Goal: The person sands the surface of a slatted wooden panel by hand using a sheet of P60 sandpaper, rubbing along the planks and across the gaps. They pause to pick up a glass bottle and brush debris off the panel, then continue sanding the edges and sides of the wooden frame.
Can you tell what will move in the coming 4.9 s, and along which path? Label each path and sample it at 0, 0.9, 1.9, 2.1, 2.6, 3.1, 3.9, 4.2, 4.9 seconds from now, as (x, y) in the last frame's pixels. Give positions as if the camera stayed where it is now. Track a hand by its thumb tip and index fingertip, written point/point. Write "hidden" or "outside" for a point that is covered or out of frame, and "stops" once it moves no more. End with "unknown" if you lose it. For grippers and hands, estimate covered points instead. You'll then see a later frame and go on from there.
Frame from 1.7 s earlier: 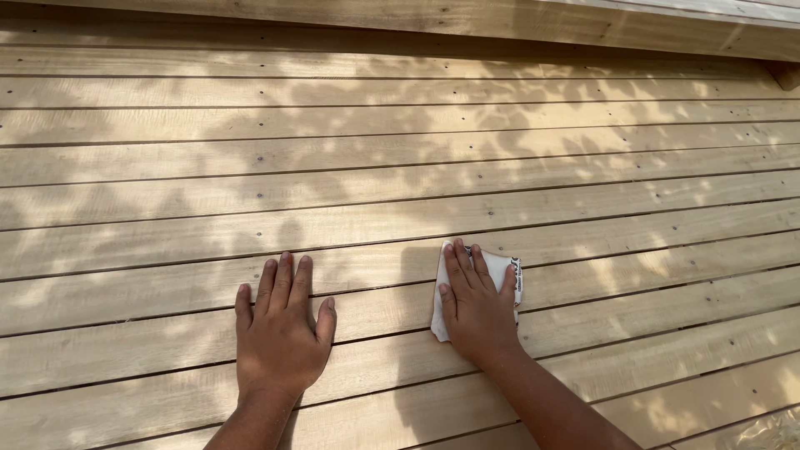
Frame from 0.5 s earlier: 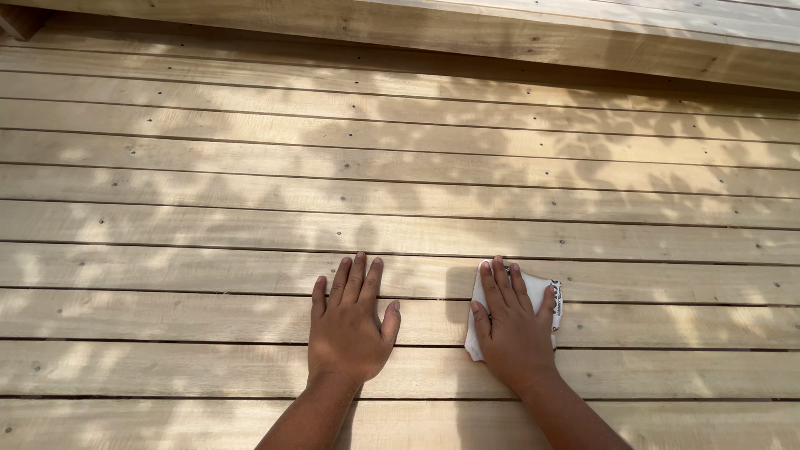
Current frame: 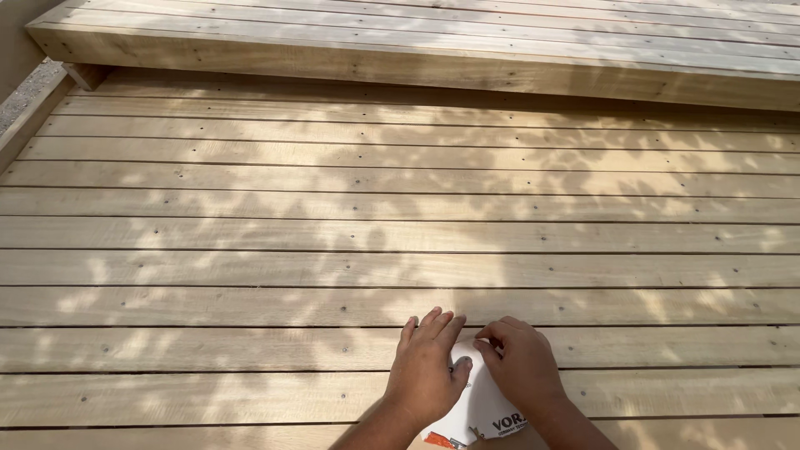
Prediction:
white P60 sandpaper sheet: (475, 400) (419, 400) (421, 352) (399, 394) (446, 204) (412, 419) (445, 396) (452, 425) (503, 382)
left hand: (466, 360)/(461, 317) outside/(458, 415) (443, 389)/(463, 361) (427, 433)/(444, 406) (468, 228)/(471, 207) outside/(455, 429) (468, 436)/(492, 409) outside (517, 434)/(547, 404)
right hand: (477, 347)/(480, 341) (546, 351)/(562, 325) (534, 329)/(568, 303) (535, 326)/(569, 302) (538, 331)/(579, 302) (551, 326)/(579, 299) (562, 335)/(580, 305) (587, 361)/(601, 330) (595, 363)/(600, 332)

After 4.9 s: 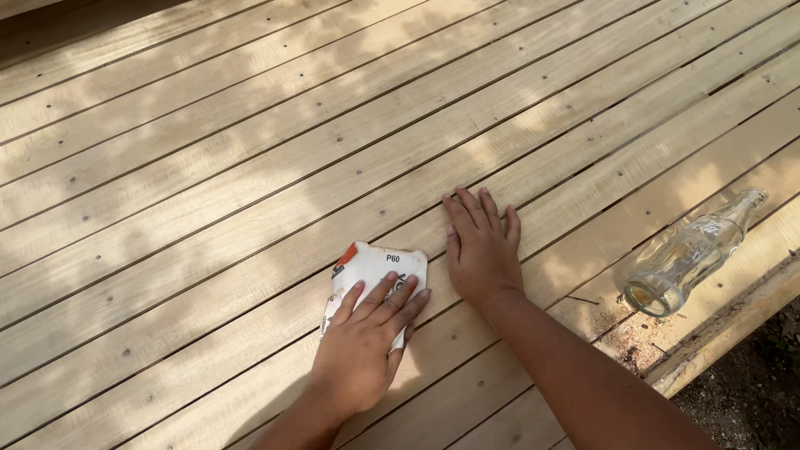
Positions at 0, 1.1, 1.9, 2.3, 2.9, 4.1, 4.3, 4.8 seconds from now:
white P60 sandpaper sheet: (375, 297) (326, 380) (282, 219) (286, 349) (261, 221) (446, 239) (426, 369) (379, 438)
left hand: (406, 336)/(422, 294) (369, 406)/(380, 374) (323, 249)/(330, 214) (325, 382)/(338, 349) (304, 236)/(313, 205) (474, 265)/(483, 227) (429, 404)/(453, 369) outside/(409, 444)
right hand: (452, 230)/(449, 196) (440, 235)/(452, 197) (400, 243)/(427, 192) (404, 239)/(430, 188) (403, 236)/(427, 187) (533, 344)/(548, 289) (498, 373)/(517, 317) (471, 412)/(496, 346)

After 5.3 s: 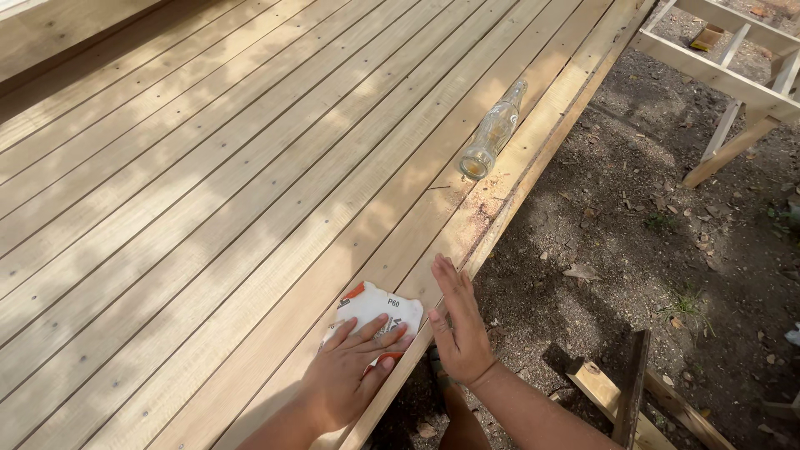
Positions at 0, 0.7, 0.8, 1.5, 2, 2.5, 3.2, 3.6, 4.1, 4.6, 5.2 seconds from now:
white P60 sandpaper sheet: (372, 323) (372, 195) (370, 168) (335, 249) (360, 149) (430, 133) hidden hidden hidden hidden hidden
clear glass bottle: (491, 132) (489, 138) (485, 142) (480, 149) (526, 140) (628, 133) outside outside outside outside outside
left hand: (384, 364)/(400, 343) (386, 222)/(397, 206) (387, 195)/(394, 179) (363, 251)/(364, 236) (386, 177)/(387, 147) (525, 187)/(543, 123) outside outside outside outside outside
right hand: (432, 307)/(437, 262) (471, 196)/(489, 157) (463, 178)/(489, 140) (458, 165)/(470, 132) (499, 156)/(519, 135) (576, 146)/(604, 126) (767, 210)/outside outside outside outside outside

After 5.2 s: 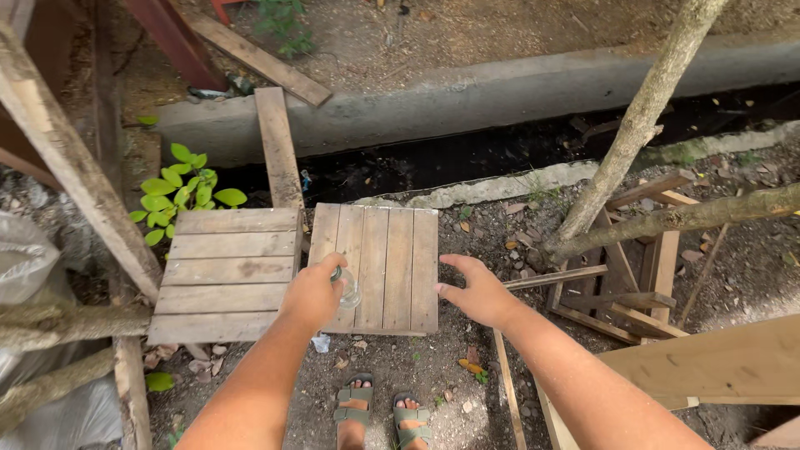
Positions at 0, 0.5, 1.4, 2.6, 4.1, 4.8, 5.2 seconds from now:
clear glass bottle: (344, 286) (347, 265) (348, 277) hidden hidden hidden hidden
left hand: (343, 282)/(342, 263) (348, 266)/(349, 254) (353, 277)/(351, 249) (528, 321)/(576, 301) outside outside outside
right hand: (440, 289)/(444, 258) (412, 288)/(417, 263) (393, 289)/(400, 266) (535, 336)/(604, 305) outside outside outside

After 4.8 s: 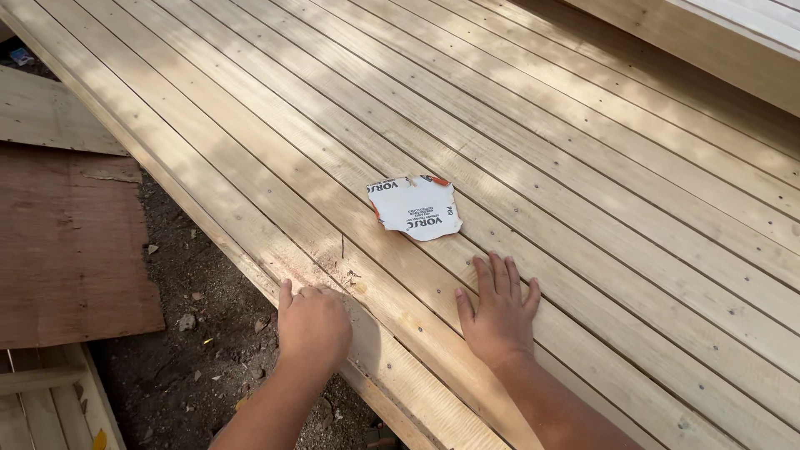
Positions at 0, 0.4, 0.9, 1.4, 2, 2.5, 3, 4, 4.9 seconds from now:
thin dark nail: (342, 246) (341, 248) (362, 298) (362, 298) (362, 298) (378, 314) (395, 330) (376, 307) hidden
left hand: (325, 306)/(319, 292) (323, 260)/(340, 227) (283, 262)/(287, 238) (354, 332)/(357, 323) (249, 316)/(240, 281) (348, 329)/(370, 301) (345, 344)/(350, 339) (349, 349)/(357, 345) (318, 259)/(328, 230)
right hand: (459, 292)/(480, 258) (458, 292)/(479, 258) (460, 289)/(480, 255) (458, 283)/(477, 252) (394, 318)/(380, 301) (396, 320)/(395, 315) (398, 327)/(398, 321) (385, 308)/(386, 304) (309, 306)/(308, 286)

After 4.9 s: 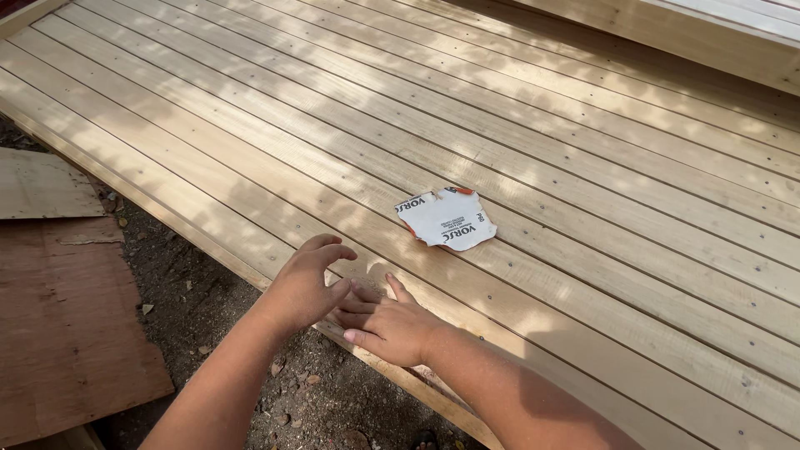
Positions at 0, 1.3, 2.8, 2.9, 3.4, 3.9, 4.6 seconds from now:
left hand: (352, 287)/(355, 257) (565, 434)/(561, 415) (448, 301)/(461, 259) (442, 364)/(457, 349) outside outside outside
right hand: (350, 336)/(340, 317) (628, 428)/(620, 398) outside outside outside outside outside

